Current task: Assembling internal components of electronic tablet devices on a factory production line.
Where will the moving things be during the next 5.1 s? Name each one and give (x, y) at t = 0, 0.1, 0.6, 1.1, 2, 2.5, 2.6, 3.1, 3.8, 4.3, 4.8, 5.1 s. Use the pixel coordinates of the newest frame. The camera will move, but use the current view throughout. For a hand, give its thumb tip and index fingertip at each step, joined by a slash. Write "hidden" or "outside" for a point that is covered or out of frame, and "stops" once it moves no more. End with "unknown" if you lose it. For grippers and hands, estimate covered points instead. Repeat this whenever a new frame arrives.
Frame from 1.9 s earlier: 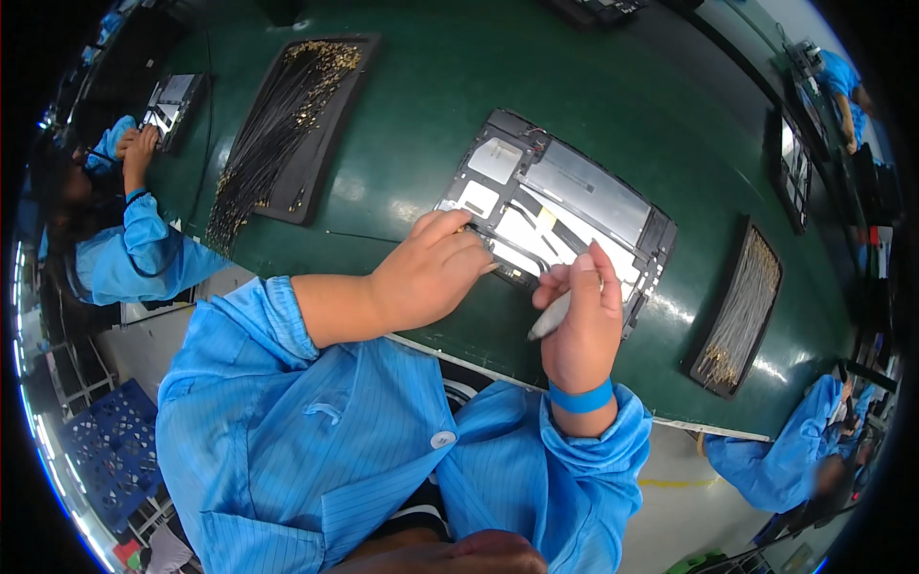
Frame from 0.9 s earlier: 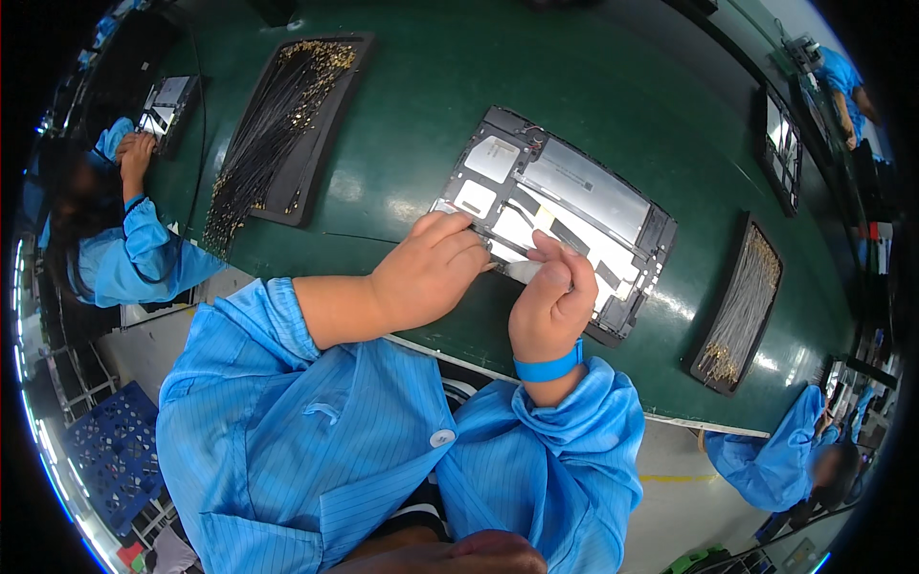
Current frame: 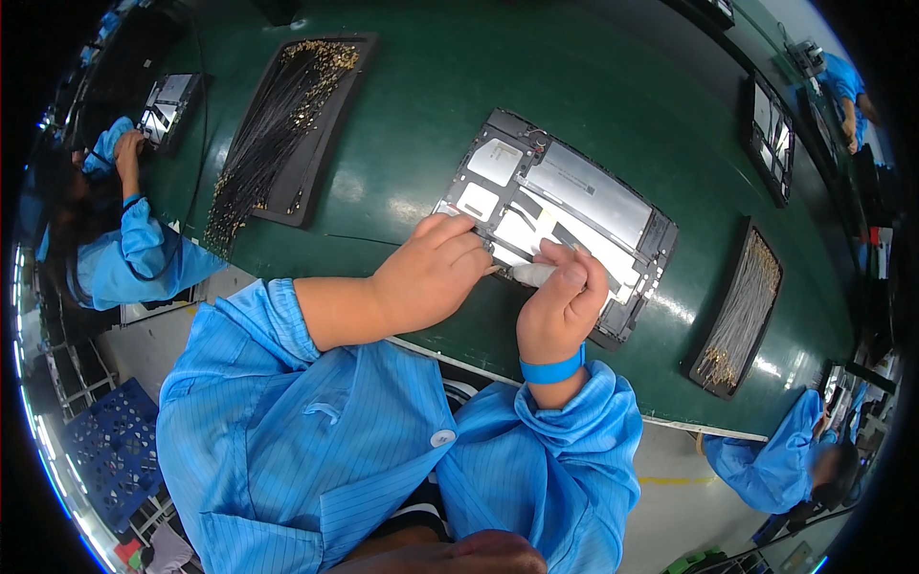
white pointed pressing tool: (531, 274) (532, 274) (529, 272) (539, 273) (530, 273) (549, 250) (528, 256) (542, 255) (540, 258) (541, 261) (537, 264) (535, 266)
thin black coaxial cable: (370, 241) (371, 241) (371, 240) (372, 241) (371, 239) (369, 238) (368, 239) (368, 244) (449, 239) (460, 288) (473, 275) (466, 276)
left hand: (477, 273)/(486, 260) (476, 274)/(486, 260) (478, 273)/(486, 259) (474, 272)/(487, 259) (480, 274)/(485, 260) (471, 270)/(482, 258) (475, 272)/(485, 257) (465, 273)/(469, 263) (426, 199)/(433, 222) (434, 284)/(433, 293) (465, 288)/(463, 305) (459, 300)/(458, 314)
right hand: (568, 266)/(553, 248) (569, 267)/(554, 249) (561, 262)/(548, 247) (580, 266)/(559, 251) (558, 260)/(547, 250) (526, 228)/(528, 231) (559, 220)/(554, 218) (576, 231)/(576, 216) (580, 230)/(578, 216) (578, 232)/(579, 216) (565, 235)/(567, 221) (561, 237)/(565, 223)

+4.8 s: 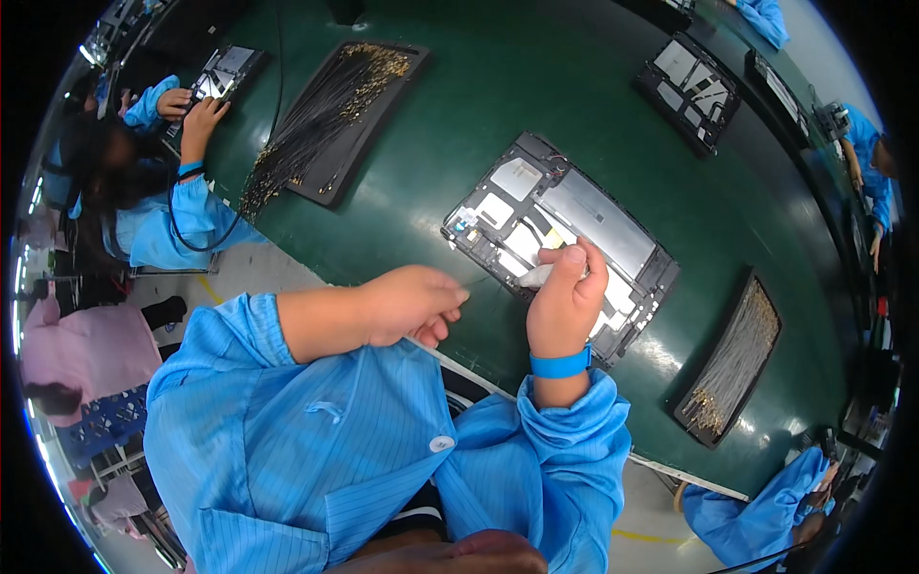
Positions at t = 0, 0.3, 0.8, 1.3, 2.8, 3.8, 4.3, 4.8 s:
opened tablet chassis: (563, 244) (563, 244) (563, 244) (563, 244) (611, 273) (596, 268) (594, 259) (634, 289)
white pointed pressing tool: (537, 277) (535, 279) (540, 281) (549, 288) (679, 343) (638, 470) (614, 457) (572, 432)
thin black coaxial cable: (477, 281) (470, 282) (486, 267) (516, 250) hidden (600, 222) stops
thin gray coaxial cable: hidden hidden hidden hidden hidden (663, 434) (668, 421) (552, 411)
left hand: (466, 291)/(462, 308) (459, 302)/(457, 316) (475, 287)/(472, 303) (492, 283)/(482, 299) (525, 271)/(507, 292) (496, 248)/(488, 277) (496, 246)/(486, 273) (537, 411)/(570, 400)
right hand: (566, 252)/(572, 242) (562, 253)/(569, 244) (568, 255)/(573, 247) (534, 249)/(534, 239) (710, 310)/(700, 311) (686, 447)/(669, 440) (652, 428)/(652, 433) (556, 426)/(569, 398)

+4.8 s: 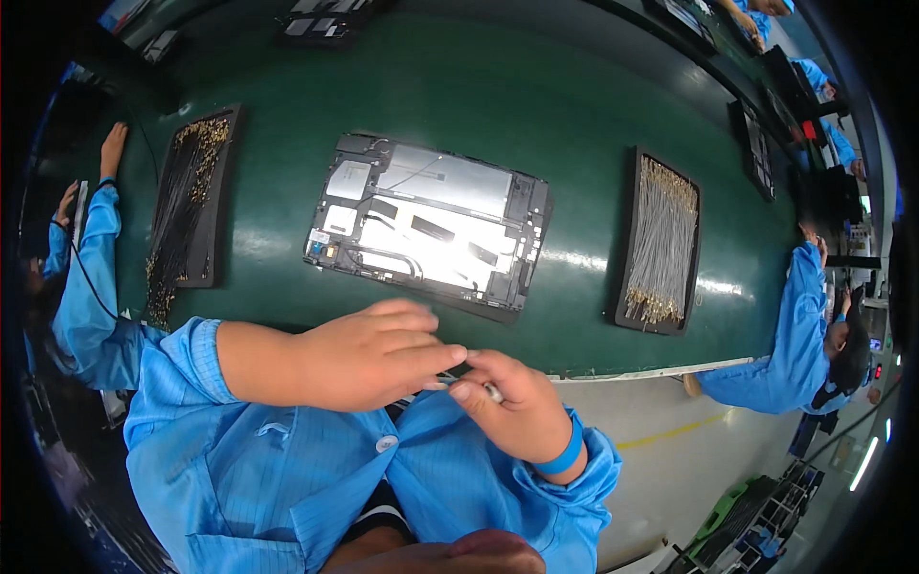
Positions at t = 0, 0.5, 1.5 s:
white pointed pressing tool: (485, 389) (512, 372) (516, 294)
thin gray coaxial cable: (448, 376) (487, 320) (474, 288)
left hand: (431, 382)/(455, 357) (450, 334)/(455, 321) (454, 300)/(460, 290)
right hand: (463, 389)/(466, 356) (513, 315)/(528, 292) (558, 284)/(565, 260)

